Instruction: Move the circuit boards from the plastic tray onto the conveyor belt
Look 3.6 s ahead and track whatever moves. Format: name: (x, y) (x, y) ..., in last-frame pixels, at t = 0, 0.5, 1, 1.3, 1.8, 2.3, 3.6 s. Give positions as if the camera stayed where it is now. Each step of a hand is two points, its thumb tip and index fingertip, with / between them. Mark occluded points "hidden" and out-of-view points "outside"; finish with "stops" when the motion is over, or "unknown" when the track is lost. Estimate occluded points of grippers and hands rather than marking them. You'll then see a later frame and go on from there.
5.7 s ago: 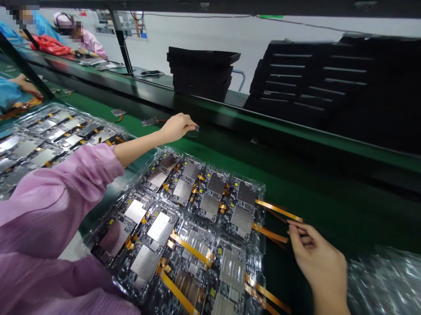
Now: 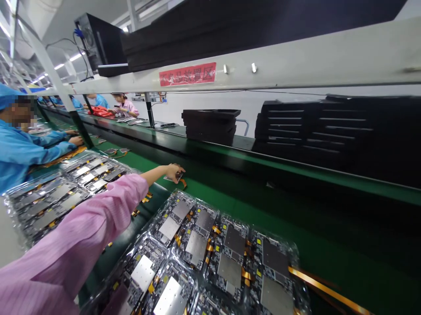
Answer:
circuit board with orange ribbon cable: (178, 176) (180, 170) (175, 180) (212, 235) outside outside outside
left hand: (177, 183)/(184, 173) (181, 170)/(182, 166) (179, 175)/(178, 175) (209, 217)/(209, 211) outside outside unknown

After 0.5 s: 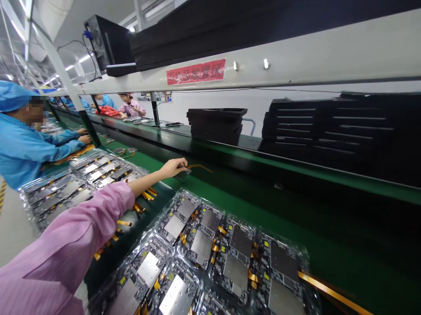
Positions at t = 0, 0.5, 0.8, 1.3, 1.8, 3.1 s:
circuit board with orange ribbon cable: (185, 169) (180, 179) (218, 235) outside outside outside
left hand: (186, 169)/(187, 165) (184, 174)/(183, 174) (215, 217)/(215, 211) outside outside unknown

